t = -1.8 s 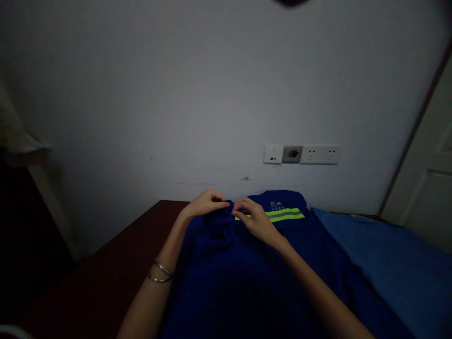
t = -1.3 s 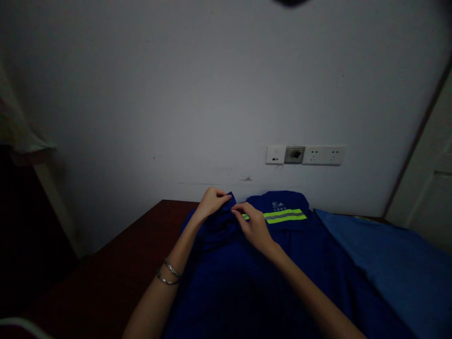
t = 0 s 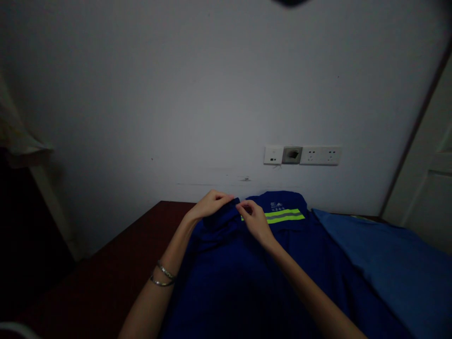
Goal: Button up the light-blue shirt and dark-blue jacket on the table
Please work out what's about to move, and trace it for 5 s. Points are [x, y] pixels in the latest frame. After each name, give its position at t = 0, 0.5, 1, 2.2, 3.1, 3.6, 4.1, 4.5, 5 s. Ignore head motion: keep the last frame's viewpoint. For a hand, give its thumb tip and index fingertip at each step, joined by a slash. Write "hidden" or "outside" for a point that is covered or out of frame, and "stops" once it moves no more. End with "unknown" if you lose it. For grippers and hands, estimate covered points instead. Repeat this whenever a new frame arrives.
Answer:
left hand: [234, 197]/[234, 208] [231, 204]/[233, 203] [231, 206]/[232, 208] [229, 207]/[233, 209] [241, 207]/[244, 208] [240, 207]/[244, 206] [237, 207]/[240, 207] [236, 207]/[238, 207] [238, 205]/[237, 212]
right hand: [238, 205]/[237, 207] [237, 207]/[236, 209] [237, 208]/[235, 205] [238, 209]/[236, 209] [244, 208]/[243, 208] [245, 205]/[243, 205] [243, 204]/[242, 200] [246, 206]/[239, 204] [247, 206]/[242, 205]

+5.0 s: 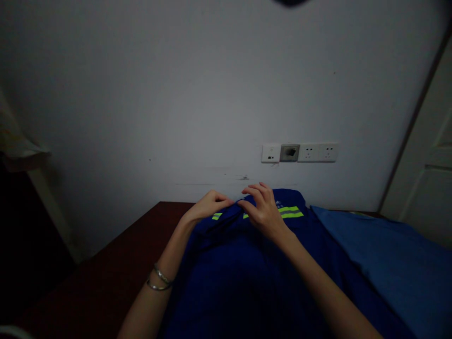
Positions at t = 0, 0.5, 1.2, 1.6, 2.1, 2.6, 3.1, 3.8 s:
left hand: [236, 204]/[235, 210] [238, 204]/[235, 207] [235, 198]/[236, 201] [236, 201]/[237, 205] [232, 201]/[232, 206] [232, 197]/[233, 200] [217, 199]/[220, 201] [229, 196]/[226, 203]
right hand: [244, 205]/[239, 204] [247, 206]/[239, 205] [240, 200]/[242, 205] [238, 204]/[243, 209] [235, 207]/[239, 210] [240, 200]/[240, 203] [244, 200]/[246, 203] [237, 204]/[238, 195]

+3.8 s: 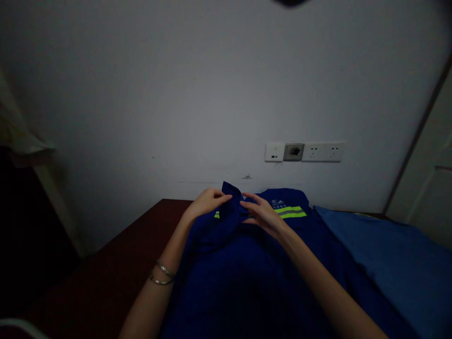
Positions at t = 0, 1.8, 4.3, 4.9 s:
dark-blue jacket with reflective stripes: [256, 266] [259, 284] [267, 276] [269, 274]
left hand: [231, 194]/[228, 202] [187, 224]/[184, 212] unknown
right hand: [240, 203]/[241, 194] [301, 246]/[291, 236] [357, 242]/[343, 234] [360, 241]/[346, 230]

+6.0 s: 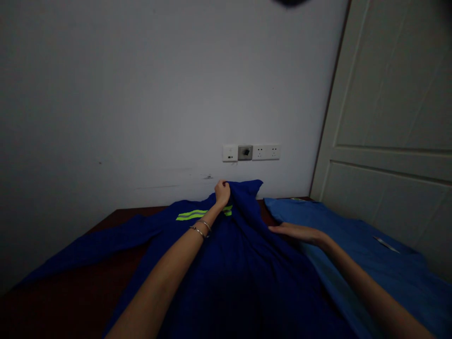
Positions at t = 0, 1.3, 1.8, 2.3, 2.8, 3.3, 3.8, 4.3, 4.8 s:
dark-blue jacket with reflective stripes: [226, 263] [211, 292] [210, 295] [211, 294] [211, 294] [212, 292] [212, 294] [214, 294] [216, 295]
left hand: [226, 184]/[229, 181] [215, 241]/[221, 217] [212, 264]/[226, 238] [214, 234]/[221, 241] [221, 234]/[223, 234] [221, 225]/[219, 230] [219, 232]/[215, 232] [234, 242]/[233, 242] [234, 245]/[226, 242]
right hand: [273, 236]/[275, 247] [227, 203]/[226, 209] [223, 239]/[210, 230] [226, 237]/[222, 228] [226, 240]/[223, 237] [219, 241]/[219, 236] [241, 227]/[238, 226] [239, 227]/[234, 222] [237, 233]/[232, 232]

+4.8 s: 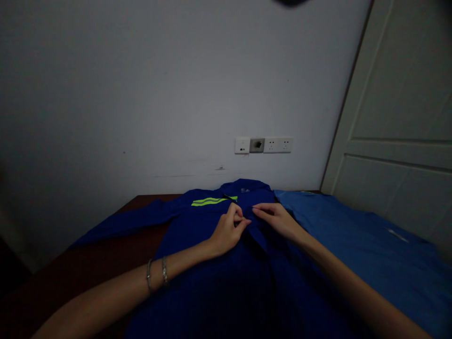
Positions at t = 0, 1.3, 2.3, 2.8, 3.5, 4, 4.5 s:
dark-blue jacket with reflective stripes: [234, 257] [235, 260] [235, 258] [232, 254] [230, 271] [222, 280] [220, 302]
left hand: [249, 220]/[242, 217] [243, 229]/[242, 233] [197, 218]/[202, 211] [167, 220]/[159, 231] [169, 239]/[163, 250] [150, 237]/[148, 234] outside
right hand: [252, 210]/[247, 211] [250, 226]/[247, 223] [316, 162]/[317, 160] [333, 199]/[334, 196] [342, 299]/[324, 276] outside/[338, 317] outside

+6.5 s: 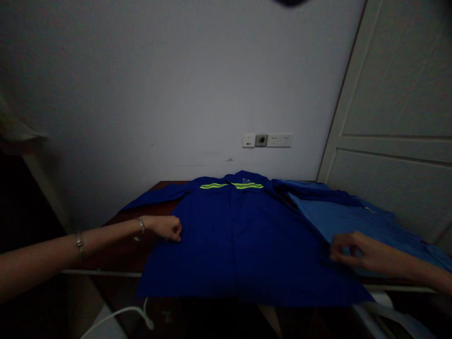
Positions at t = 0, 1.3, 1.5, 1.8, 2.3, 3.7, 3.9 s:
dark-blue jacket with reflective stripes: [234, 234] [233, 227] [234, 224] stops
left hand: [180, 241]/[173, 242] [228, 205]/[222, 206] [223, 191]/[218, 193] [216, 180]/[212, 180] unknown
right hand: [331, 257]/[333, 261] [248, 210]/[248, 206] [251, 194]/[252, 193] [253, 175]/[252, 172] [240, 174]/[245, 178] [243, 170]/[243, 168] [234, 176]/[236, 172]

